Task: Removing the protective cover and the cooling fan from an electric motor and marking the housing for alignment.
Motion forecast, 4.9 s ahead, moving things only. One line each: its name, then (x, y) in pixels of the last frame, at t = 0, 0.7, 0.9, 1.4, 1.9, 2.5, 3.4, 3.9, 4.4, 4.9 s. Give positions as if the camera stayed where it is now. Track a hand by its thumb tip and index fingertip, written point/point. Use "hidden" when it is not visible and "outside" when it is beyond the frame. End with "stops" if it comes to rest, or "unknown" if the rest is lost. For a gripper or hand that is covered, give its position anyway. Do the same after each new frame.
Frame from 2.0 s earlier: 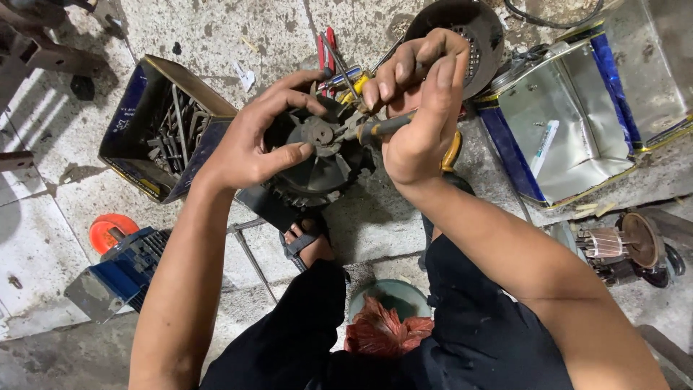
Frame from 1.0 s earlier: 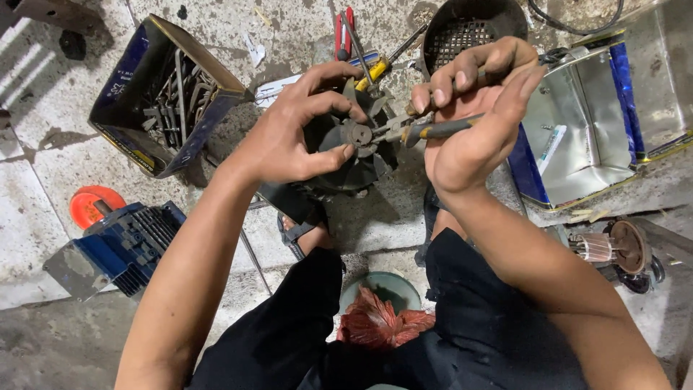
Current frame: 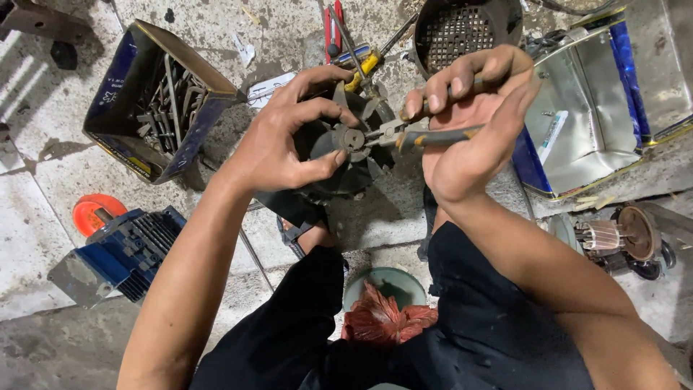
black plastic cooling fan: (351, 142) (353, 143) (353, 142) (355, 144) (356, 141) (358, 141) (369, 178) stops
grey and yellow circlip pliers: (398, 134) (396, 143) (397, 145) (398, 151) (400, 142) (404, 145) (462, 129) (447, 130) (562, 112) (530, 122)
small metal circlip: hidden hidden hidden hidden hidden hidden hidden (399, 125) (452, 124) (499, 123)
left hand: (338, 159)/(353, 128) (341, 161)/(354, 129) (345, 162)/(353, 128) (353, 161)/(353, 124) (360, 158)/(356, 125) (361, 154)/(353, 124) (395, 150)/(400, 144) (401, 130)/(403, 124) (412, 130)/(418, 110) (421, 133)/(418, 123)
right hand: (528, 89)/(487, 80) (524, 116)/(485, 105) (522, 116)/(483, 109) (515, 115)/(471, 105) (510, 92)/(456, 89) (494, 109)/(441, 108) (599, 22)/(543, 45) (405, 136)/(408, 110) (538, 103)/(537, 95) (513, 115)/(517, 116)

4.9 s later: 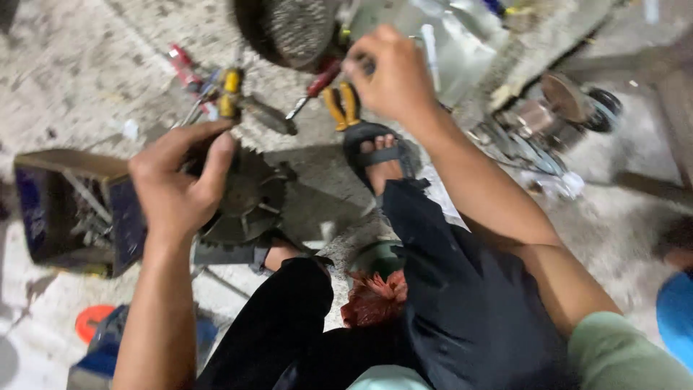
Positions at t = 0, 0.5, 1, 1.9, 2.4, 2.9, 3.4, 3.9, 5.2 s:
dark grey finned electric motor: (227, 222) (227, 222) (227, 222) (227, 222) (227, 222) (227, 222) (227, 222) (216, 196) (272, 155)
black plastic cooling fan: (240, 197) (240, 197) (206, 170) (210, 173) (193, 168) (184, 165) (176, 166) (197, 179) (339, 141)
grey and yellow circlip pliers: (363, 65) (221, 157) (289, 96) hidden hidden hidden hidden (252, 78) (252, 78)
small metal circlip: (376, 72) (421, 49) stops
left hand: (227, 137)/(228, 128) (93, 147)/(117, 143) (210, 195)/(162, 158) (225, 186)/(164, 169) (215, 182)/(140, 155) (209, 185)/(148, 153) (206, 203)/(109, 164) (183, 253)/(170, 240) (215, 187)/(202, 188)
right hand: (348, 66)/(354, 64) (222, 196)/(192, 127) (268, 98)/(286, 93) (249, 76)/(190, 57) unknown

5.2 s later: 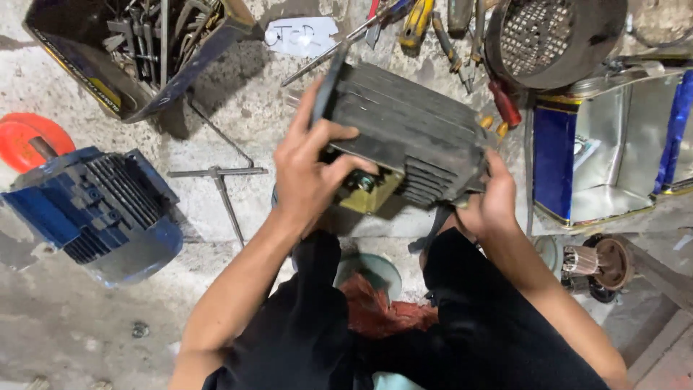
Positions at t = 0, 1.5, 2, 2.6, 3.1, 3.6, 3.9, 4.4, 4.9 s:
dark grey finned electric motor: (398, 135) (377, 143) (342, 108) (357, 90) (359, 77) (359, 86) (345, 88) (350, 105) (355, 101)
black plastic cooling fan: (476, 179) (403, 150) stops
large grimy screwdriver: (459, 13) (459, 13) (459, 13) (459, 13) (459, 13) (459, 13) (481, 23) (533, 47) (626, 90)
left hand: (376, 148)/(353, 132) (394, 118)/(389, 28) (395, 180)/(417, 142) (366, 165)/(421, 155) (383, 170)/(422, 134) (378, 184)/(436, 136) (380, 185)/(431, 137) (380, 138)/(377, 87) (389, 166)/(386, 72)
right hand: (483, 145)/(459, 143) (465, 232)/(462, 202) (518, 260)/(534, 236) (523, 114)/(527, 84) (472, 76)/(483, 35) (451, 119)/(433, 80) (445, 33)/outside unknown

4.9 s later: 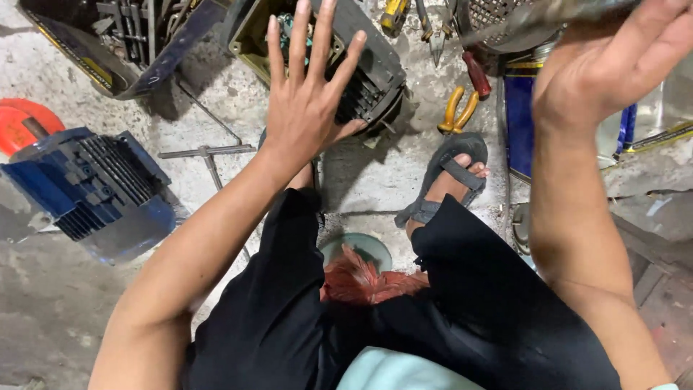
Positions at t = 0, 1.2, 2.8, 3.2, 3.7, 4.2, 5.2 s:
dark grey finned electric motor: (338, 60) (308, 54) hidden hidden hidden (333, 67) (335, 41)
large grimy screwdriver: (552, 15) (432, 176) (395, 87) (415, 110) (397, 111) (412, 122) (523, 110)
left hand: (372, 125)/(364, 31) (399, 140)/(402, 70) unknown
right hand: (676, 5)/outside (431, 167)/(415, 156) (405, 36)/(410, 83) (438, 88)/(426, 113) (383, 99)/(383, 118) (426, 108)/(413, 120) (654, 163)/(597, 131)

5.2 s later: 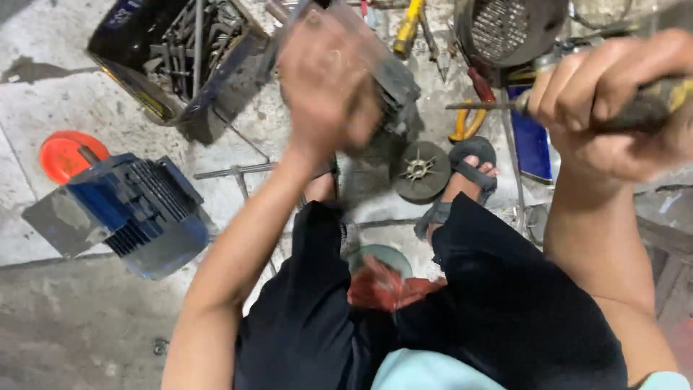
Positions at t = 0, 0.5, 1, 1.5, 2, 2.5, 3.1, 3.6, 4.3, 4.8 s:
dark grey finned electric motor: (363, 70) (363, 70) (363, 70) (363, 70) (363, 70) (363, 70) (363, 70) (360, 81) (350, 72) (365, 95)
black plastic cooling fan: (420, 171) (436, 168) (447, 165) (423, 143) (408, 99) (460, 106) (511, 32) stops
large grimy screwdriver: (541, 105) (472, 109) (482, 136) (530, 63) (489, 87) (463, 109) (441, 128) (458, 90) (455, 67) (443, 62)
left hand: (386, 87)/(381, 66) (430, 196)/(442, 181) (431, 190)/(437, 180) (415, 164)/(414, 150) (400, 114)/(403, 89) (453, 124)/(445, 100) (345, 84)/(302, 35) (356, 103)/(300, 42) (444, 111)/(440, 68) unknown
right hand: (652, 131)/(603, 119) (396, 199)/(404, 189) (447, 225)/(440, 211) (471, 137)/(481, 128) (427, 152)/(435, 151) (514, 96)/(509, 85) (430, 134)/(448, 115) (459, 112)/(453, 83) (430, 98)/(427, 97) (431, 34)/(424, 24)

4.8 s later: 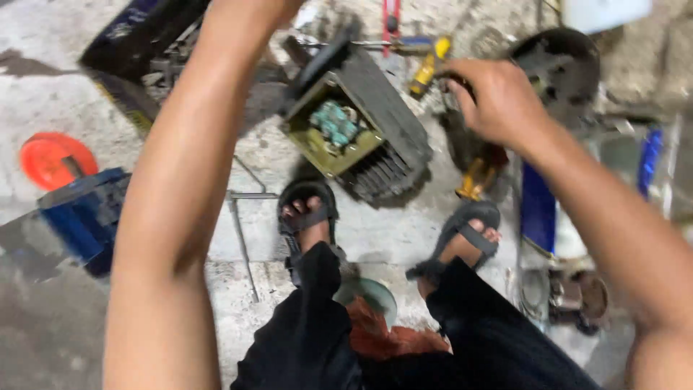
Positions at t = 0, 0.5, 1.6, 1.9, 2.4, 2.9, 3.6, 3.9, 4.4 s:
red-handled wire brush: hidden hidden (502, 130) (455, 160) (446, 181) (445, 158) (428, 124) (431, 131) (402, 119)
right hand: (452, 90)/(446, 76) (496, 193)/(488, 176) (532, 84)/(522, 104) (470, 205)/(481, 167) (459, 211)/(457, 180) (455, 196)/(460, 158) (446, 164)/(450, 121) (444, 166)/(443, 127) (439, 162)/(416, 125)

